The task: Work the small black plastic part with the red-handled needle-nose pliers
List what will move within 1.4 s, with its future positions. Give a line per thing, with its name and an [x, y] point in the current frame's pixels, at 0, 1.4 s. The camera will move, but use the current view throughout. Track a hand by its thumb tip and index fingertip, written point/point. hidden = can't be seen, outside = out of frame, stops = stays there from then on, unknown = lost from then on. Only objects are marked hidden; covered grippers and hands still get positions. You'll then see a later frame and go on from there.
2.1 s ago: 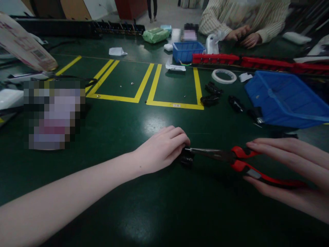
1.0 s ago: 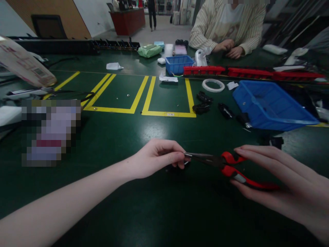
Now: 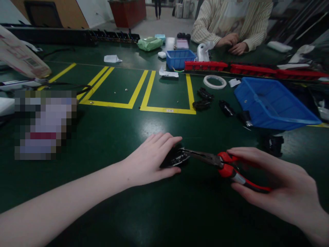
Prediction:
red-handled needle-nose pliers: [226, 165] [229, 172]
left hand: [181, 172]/[183, 140] [181, 165]/[192, 151]
right hand: [232, 177]/[229, 155] [235, 188]/[229, 161]

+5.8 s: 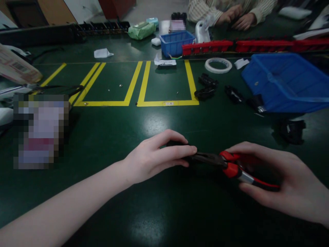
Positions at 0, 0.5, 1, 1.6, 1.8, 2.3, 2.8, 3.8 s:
red-handled needle-nose pliers: [230, 164] [232, 153] [231, 138] [215, 130] [210, 131] [219, 125] [210, 133] [208, 135]
small black plastic part: [180, 149] [185, 152] [182, 143] [178, 139] [177, 140] [184, 138] [179, 134] [181, 148]
left hand: [182, 160]/[196, 152] [184, 163]/[197, 154] [183, 152]/[187, 145] [182, 150]/[190, 122] [184, 153]/[185, 129] [182, 143]/[185, 118] [176, 124]/[182, 120] [183, 133]/[194, 133]
right hand: [236, 183]/[226, 155] [235, 158]/[225, 144] [224, 132]/[219, 129] [204, 143]/[205, 124] [214, 131]/[204, 125] [226, 115]/[209, 118] [215, 125]/[203, 126] [212, 125]/[203, 130]

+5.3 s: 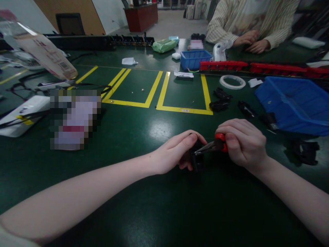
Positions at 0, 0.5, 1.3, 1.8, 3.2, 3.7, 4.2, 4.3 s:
small black plastic part: [197, 155] [198, 155] [197, 151] [200, 147] [197, 148] [196, 147] [196, 150] [197, 150]
left hand: [202, 132]/[206, 145] [203, 134]/[207, 145] [197, 132]/[203, 140] [208, 174]/[205, 129] [210, 173]/[205, 135] [210, 171]/[204, 132] [214, 177]/[204, 137] [213, 177]/[205, 137]
right hand: [225, 136]/[217, 138] [225, 135]/[216, 138] [224, 134]/[217, 136] [224, 131]/[218, 135] [210, 138]/[214, 140] stops

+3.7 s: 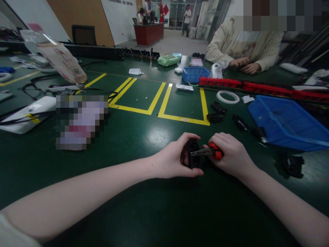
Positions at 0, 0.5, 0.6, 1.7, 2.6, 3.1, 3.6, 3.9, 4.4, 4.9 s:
small black plastic part: [193, 154] [193, 157] [194, 157] [194, 154] [197, 160] [195, 157] [196, 161] [195, 157] [196, 158] [195, 155]
left hand: [206, 177]/[201, 140] [208, 183]/[201, 145] [208, 183]/[202, 145] [208, 179]/[202, 133] [206, 186]/[212, 146] [205, 183]/[208, 134] [208, 188]/[209, 147] [208, 182]/[207, 141] [207, 181]/[210, 148] [207, 180]/[203, 135]

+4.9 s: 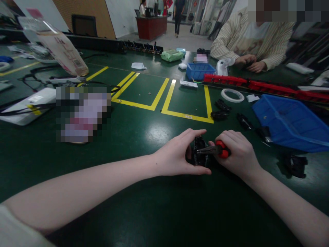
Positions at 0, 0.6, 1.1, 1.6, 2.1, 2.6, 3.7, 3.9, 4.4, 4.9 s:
left hand: [212, 177]/[208, 132] [213, 176]/[207, 137] [215, 177]/[206, 141] [209, 176]/[213, 148] [210, 175]/[216, 145] [210, 172]/[209, 127] [212, 178]/[214, 132] [214, 182]/[212, 139] [215, 180]/[212, 141] [212, 178]/[221, 142]

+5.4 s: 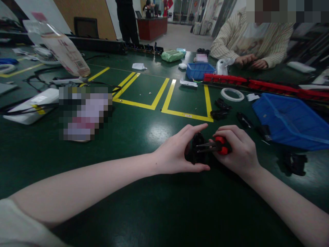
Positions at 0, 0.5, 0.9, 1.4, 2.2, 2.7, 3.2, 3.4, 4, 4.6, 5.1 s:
left hand: [210, 172]/[212, 126] [211, 175]/[211, 131] [212, 179]/[211, 136] [213, 178]/[208, 140] [214, 172]/[207, 139] [212, 164]/[205, 134] [211, 163]/[209, 138] [210, 164]/[209, 137] [211, 168]/[208, 131] [212, 171]/[207, 137] [213, 170]/[207, 138]
right hand: [212, 142]/[215, 138] [212, 142]/[216, 144] [213, 142]/[217, 145] [213, 141]/[216, 141] [213, 142]/[215, 145] [212, 142]/[212, 135] [213, 141]/[215, 138] [212, 141]/[215, 138] [212, 143]/[216, 145] stops

